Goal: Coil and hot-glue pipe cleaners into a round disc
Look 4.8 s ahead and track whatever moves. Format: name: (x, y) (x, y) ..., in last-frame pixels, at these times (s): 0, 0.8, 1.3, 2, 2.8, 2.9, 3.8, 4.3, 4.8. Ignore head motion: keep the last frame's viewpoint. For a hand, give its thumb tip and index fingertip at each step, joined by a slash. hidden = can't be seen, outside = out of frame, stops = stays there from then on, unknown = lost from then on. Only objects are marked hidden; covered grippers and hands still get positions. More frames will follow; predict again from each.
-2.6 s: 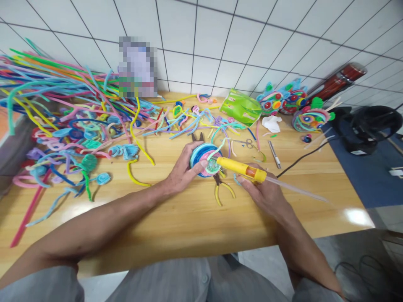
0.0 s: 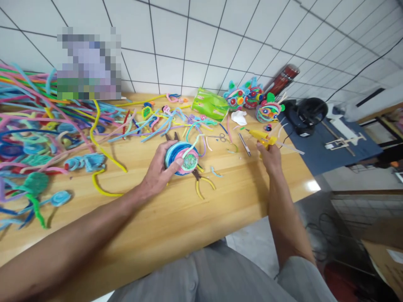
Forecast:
right hand: (258, 141)/(258, 143) (200, 157)/(193, 153) (198, 156)/(187, 156) (199, 157)/(188, 158) (196, 159)/(185, 160) stops

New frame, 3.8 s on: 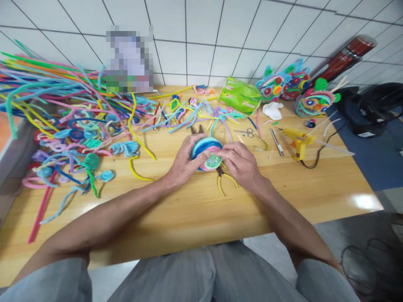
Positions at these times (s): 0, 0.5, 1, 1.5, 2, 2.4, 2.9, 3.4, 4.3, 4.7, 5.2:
left hand: (209, 152)/(207, 137) (212, 151)/(209, 139) (204, 147)/(205, 138) (208, 149)/(208, 134) (203, 152)/(205, 139) (199, 142)/(199, 148) (203, 144)/(199, 149) (202, 144)/(199, 151) (208, 154)/(208, 147) (207, 149)/(212, 139) (206, 150)/(211, 141)
right hand: (223, 156)/(211, 155) (222, 157)/(210, 156) (223, 156)/(211, 155) (222, 157)/(210, 154) (209, 167)/(210, 150) (209, 167)/(208, 151) (209, 167)/(208, 151) (209, 166)/(209, 151) (209, 166)/(208, 150) (209, 166)/(208, 150) (222, 158)/(211, 153)

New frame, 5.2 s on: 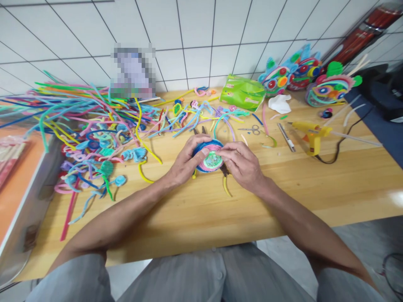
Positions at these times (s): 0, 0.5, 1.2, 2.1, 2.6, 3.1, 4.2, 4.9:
left hand: (208, 152)/(212, 142) (211, 156)/(214, 145) (213, 159)/(209, 147) (211, 156)/(207, 145) (213, 156)/(208, 141) (213, 158)/(211, 144) (213, 162)/(209, 143) (213, 164)/(211, 145)
right hand: (224, 159)/(212, 153) (228, 156)/(214, 156) (225, 157)/(213, 156) (225, 156)/(216, 156) (224, 157)/(216, 156) (226, 158)/(214, 158) (224, 158)/(220, 158) (223, 156)/(219, 159)

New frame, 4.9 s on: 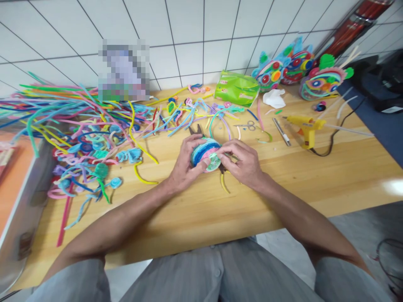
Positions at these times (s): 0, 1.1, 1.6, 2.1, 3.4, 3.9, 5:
yellow hot glue gun: (307, 127) (305, 125) (258, 166) (238, 168) stops
left hand: (209, 161)/(206, 143) (207, 154)/(203, 137) stops
right hand: (219, 153)/(215, 156) (297, 123)/(303, 130) (251, 171)/(244, 161) (239, 169)/(231, 163) (241, 166)/(236, 164) stops

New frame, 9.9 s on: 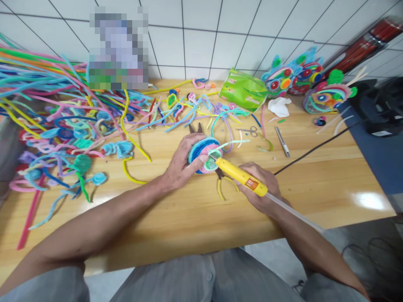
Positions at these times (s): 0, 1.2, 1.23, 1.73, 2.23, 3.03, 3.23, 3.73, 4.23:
yellow hot glue gun: (242, 177) (245, 173) (245, 172) (306, 137) (310, 141) (314, 145) stops
right hand: (237, 179)/(234, 175) (238, 177)/(238, 173) (238, 176)/(238, 172) (289, 146)/(286, 147) unknown

